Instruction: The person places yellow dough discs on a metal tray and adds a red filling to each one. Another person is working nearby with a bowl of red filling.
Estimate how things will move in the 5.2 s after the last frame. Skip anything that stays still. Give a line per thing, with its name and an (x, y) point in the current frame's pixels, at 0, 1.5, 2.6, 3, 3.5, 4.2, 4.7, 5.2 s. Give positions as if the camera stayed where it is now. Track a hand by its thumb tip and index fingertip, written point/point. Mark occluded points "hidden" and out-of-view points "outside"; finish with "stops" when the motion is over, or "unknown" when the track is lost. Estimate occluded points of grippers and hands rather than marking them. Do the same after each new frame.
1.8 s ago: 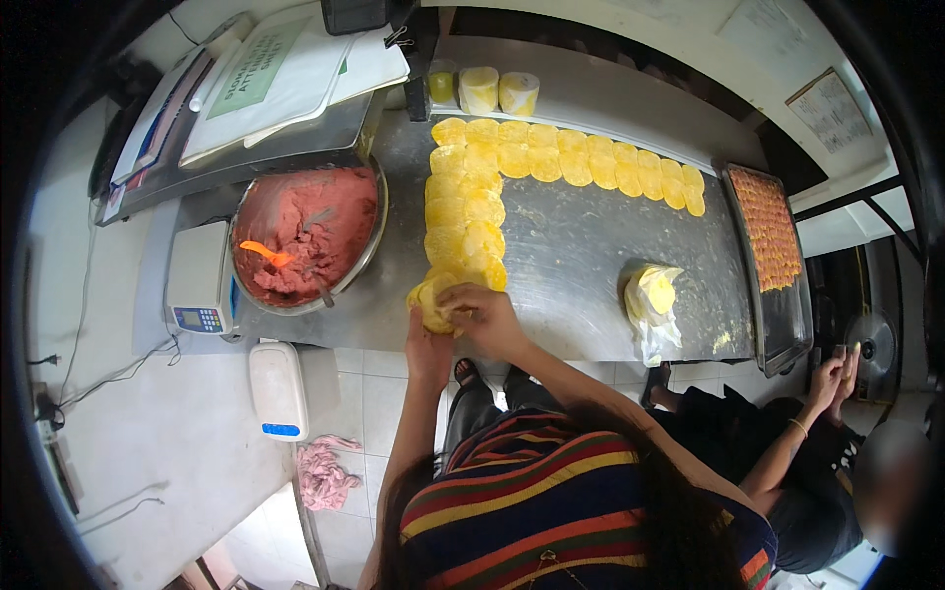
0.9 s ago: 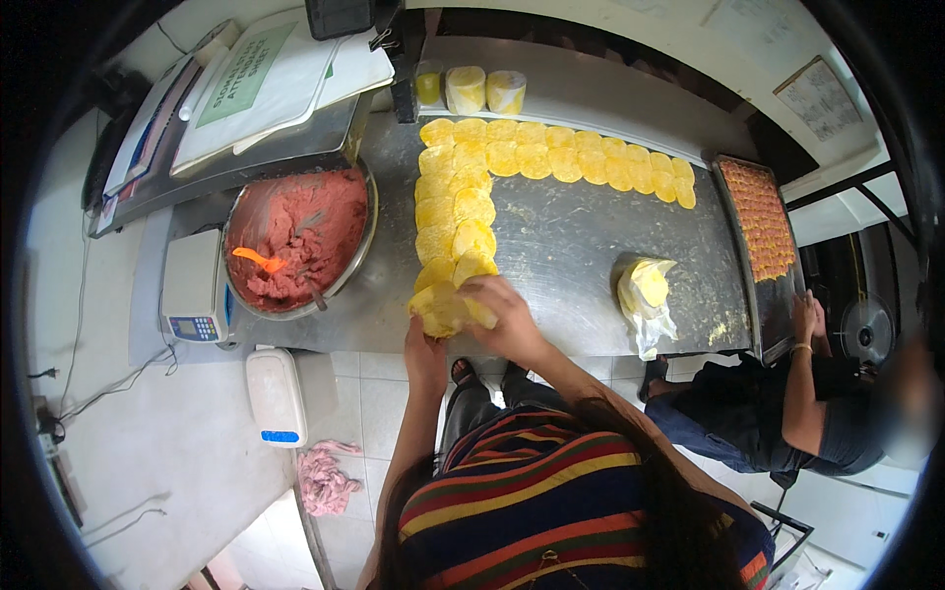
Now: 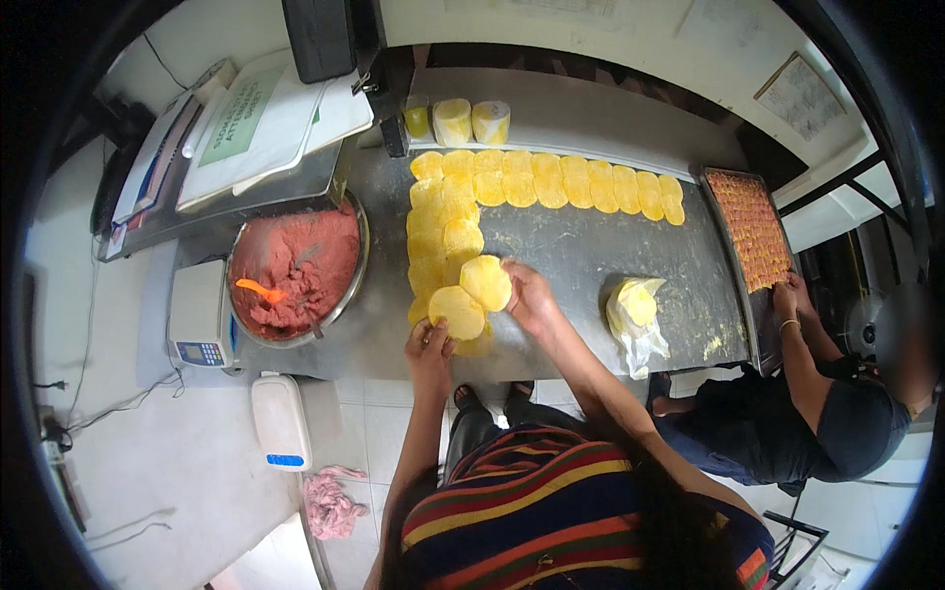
stack of yellow dough discs: (455, 313) (511, 279) (521, 337) (523, 345) (508, 333) (504, 360) (508, 353) (513, 347)
yellow dough disc: (486, 282) (492, 214) stops
yellow dough disc: hidden hidden (498, 226) (482, 241) (491, 242) stops
left hand: (440, 323)/(442, 317) (508, 291)/(506, 288) (514, 352)/(509, 348) (516, 362)/(513, 358) (505, 347)/(502, 340) (493, 375)/(494, 367) (498, 370)/(496, 360) (509, 358)/(505, 350)
right hand: (501, 268)/(495, 263) (526, 283)/(524, 280) (506, 225)/(506, 208) (498, 251)/(493, 239) (527, 334)/(518, 324) (496, 267)/(496, 253) (500, 283)/(502, 264) (530, 348)/(523, 342)

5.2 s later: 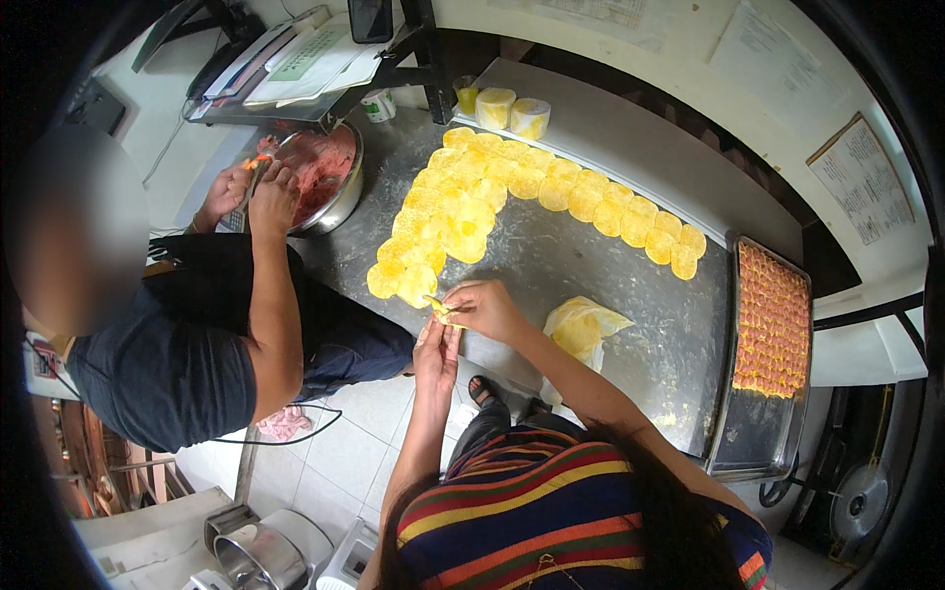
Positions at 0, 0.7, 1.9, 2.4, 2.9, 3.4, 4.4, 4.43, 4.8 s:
stack of yellow dough discs: (440, 308) (445, 310) (424, 328) (420, 332) (413, 347) (432, 351) (473, 328) (473, 330) (450, 324)
left hand: (435, 318)/(438, 311) (435, 319)/(437, 314) (408, 335)/(413, 329) (407, 338)/(411, 332) (397, 352)/(402, 346) (418, 356)/(421, 350) (470, 340)/(468, 333) (469, 340)/(467, 332) (439, 327)/(438, 322)
right hand: (450, 314)/(447, 306) (459, 303)/(456, 301) (463, 282)/(469, 259) (446, 297)/(444, 290) (444, 301)/(439, 285) (462, 305)/(458, 288) (482, 331)/(478, 328) (482, 329)/(477, 326) (508, 265)/(498, 258)

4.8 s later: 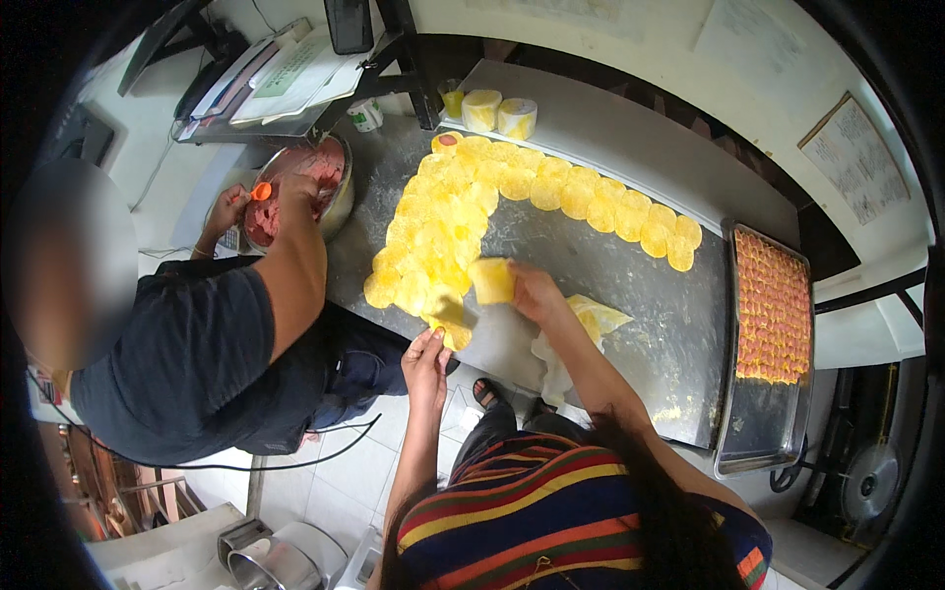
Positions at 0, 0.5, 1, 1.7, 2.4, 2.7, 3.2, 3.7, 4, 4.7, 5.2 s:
stack of yellow dough discs: (449, 330) (435, 327) (459, 301) (441, 307) (454, 301) hidden hidden hidden hidden hidden hidden
stack of yellow dough discs: hidden hidden hidden hidden hidden hidden hidden hidden hidden (682, 344) (626, 322)
plastic bag of dough discs: (588, 330) (588, 330) (588, 330) (588, 330) (588, 330) (588, 330) (588, 330) (588, 330) (574, 341) (674, 377) (680, 359)
yellow dough disc: (492, 280) (508, 210) (511, 208) (511, 208) (511, 208) (511, 208) (511, 208) (511, 208) (511, 208) hidden hidden
yellow dough disc: hidden hidden hidden hidden hidden (485, 279) (488, 260) stops
left hand: (438, 334)/(436, 329) (419, 334)/(419, 330) (445, 305)/(449, 300) (421, 313)/(425, 305) (443, 304)/(449, 293) (443, 306)/(453, 300) (467, 328)/(475, 323) (514, 350)/(514, 337) (545, 338)/(541, 334) (655, 346)/(645, 330) (613, 333)/(612, 326)
right hand: (503, 268)/(494, 262) (524, 217)/(527, 204) (473, 268)/(472, 261) (504, 227)/(513, 216) (476, 271)/(473, 264) (490, 268)/(483, 262) (507, 261)/(508, 244) (512, 256)/(510, 244) (586, 337)/(583, 326) (693, 342)/(693, 333) (629, 332)/(625, 324)

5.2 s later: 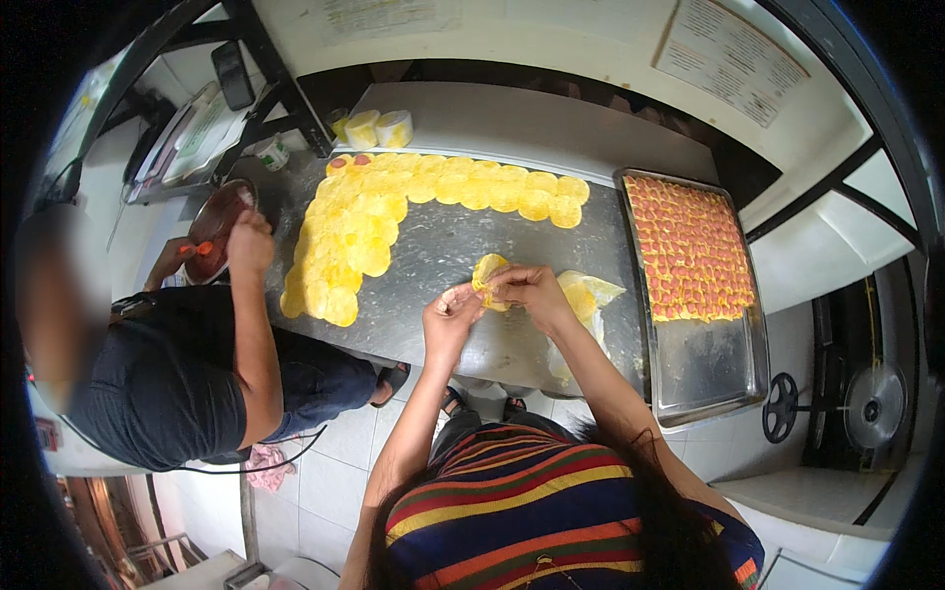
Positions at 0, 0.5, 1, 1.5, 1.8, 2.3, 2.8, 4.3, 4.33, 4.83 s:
stack of yellow dough discs: (490, 280) (436, 286) (362, 334) (348, 355) (359, 338) (363, 331) (337, 361) (375, 325) (377, 326) (395, 332)
left hand: (478, 294)/(479, 288) (425, 296)/(426, 290) (348, 346)/(352, 345) (335, 365)/(339, 364) (346, 354)/(351, 350) (354, 341)/(360, 337) (325, 374)/(331, 371) (368, 329)/(374, 328) (368, 331)/(373, 330) (382, 340)/(385, 336)
right hand: (495, 290)/(490, 283) (445, 286)/(441, 282) (398, 273)/(388, 272) (395, 282)/(392, 277) (397, 283)/(395, 276) (370, 328)/(370, 323) (380, 302)/(382, 292) (429, 211)/(436, 202) (430, 210)/(438, 198) (431, 218)/(431, 206)

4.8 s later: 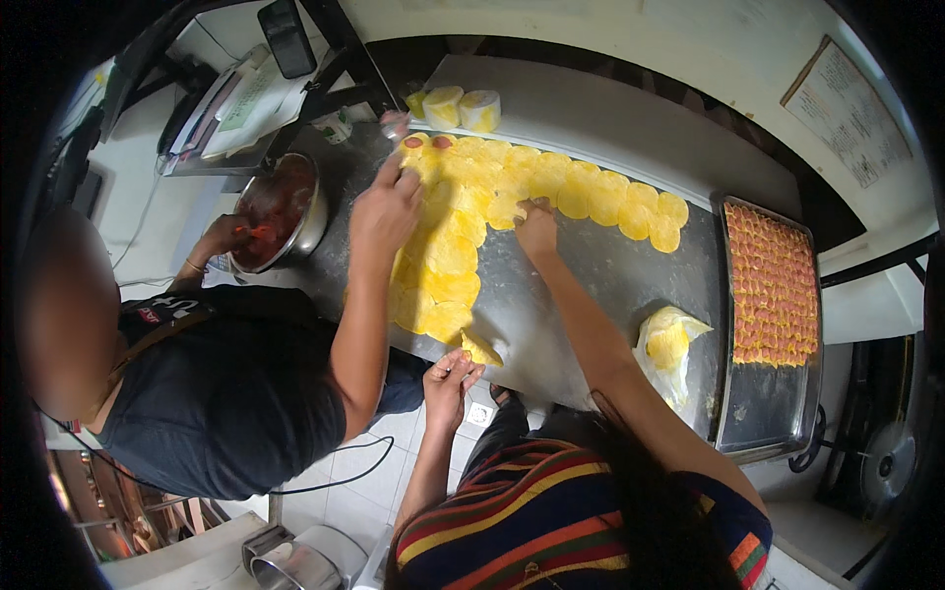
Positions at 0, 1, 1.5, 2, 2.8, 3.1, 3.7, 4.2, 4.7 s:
stack of yellow dough discs: (478, 348) (476, 325) (451, 336) (464, 328) (454, 334) (458, 331) (431, 350) (455, 342) (449, 352)
left hand: (464, 357)/(467, 352) (464, 339)/(465, 336) (442, 349)/(443, 346) (453, 335)/(457, 330) (440, 343)/(445, 339) (449, 335)/(455, 332) (418, 355)/(425, 350) (448, 350)/(453, 346) (431, 369)/(436, 360)
right hand: (520, 218)/(521, 205) (490, 306)/(488, 305) (517, 238)/(519, 220) (472, 326)/(470, 315) (513, 263)/(518, 246) (472, 332)/(470, 318) (500, 279)/(506, 270) (468, 341)/(468, 323) (487, 314)/(487, 313)

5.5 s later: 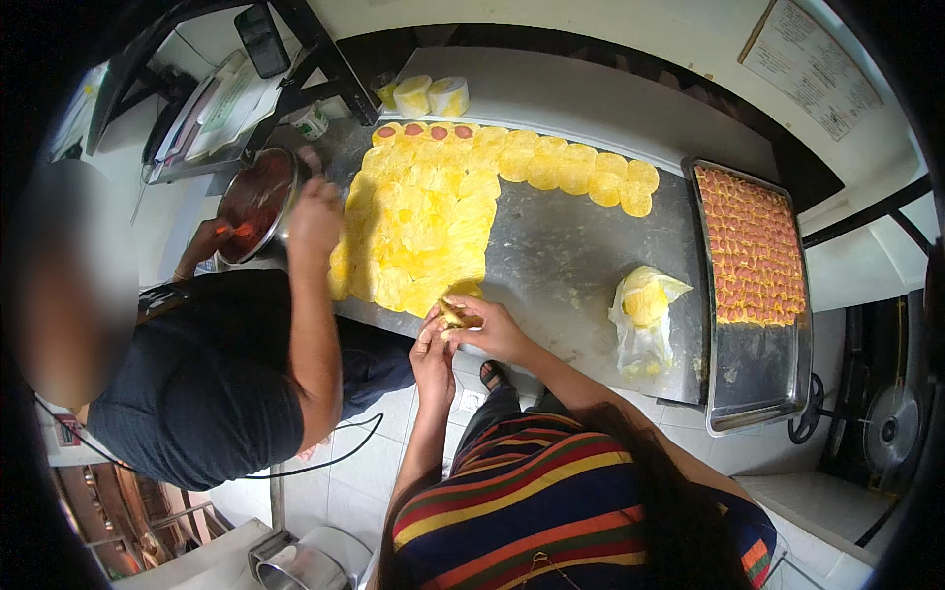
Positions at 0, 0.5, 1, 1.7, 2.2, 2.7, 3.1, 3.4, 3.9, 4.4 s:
stack of yellow dough discs: hidden hidden hidden hidden (640, 309) (668, 306) (630, 274) (574, 275) (491, 299) (476, 317)
plastic bag of dough discs: (645, 311) (645, 311) (645, 311) (645, 311) (645, 311) (662, 332) (674, 321) stops
yellow dough disc: hidden (496, 209) (518, 188) stops
right hand: (455, 327)/(451, 300) (501, 207)/(497, 196) (529, 178)/(530, 163) (530, 207)/(524, 195) (649, 324)/(644, 303) (687, 314)/(687, 301) (637, 302)/(637, 287) (580, 303)/(577, 288) (544, 210)/(538, 204) (524, 230)/(520, 217)

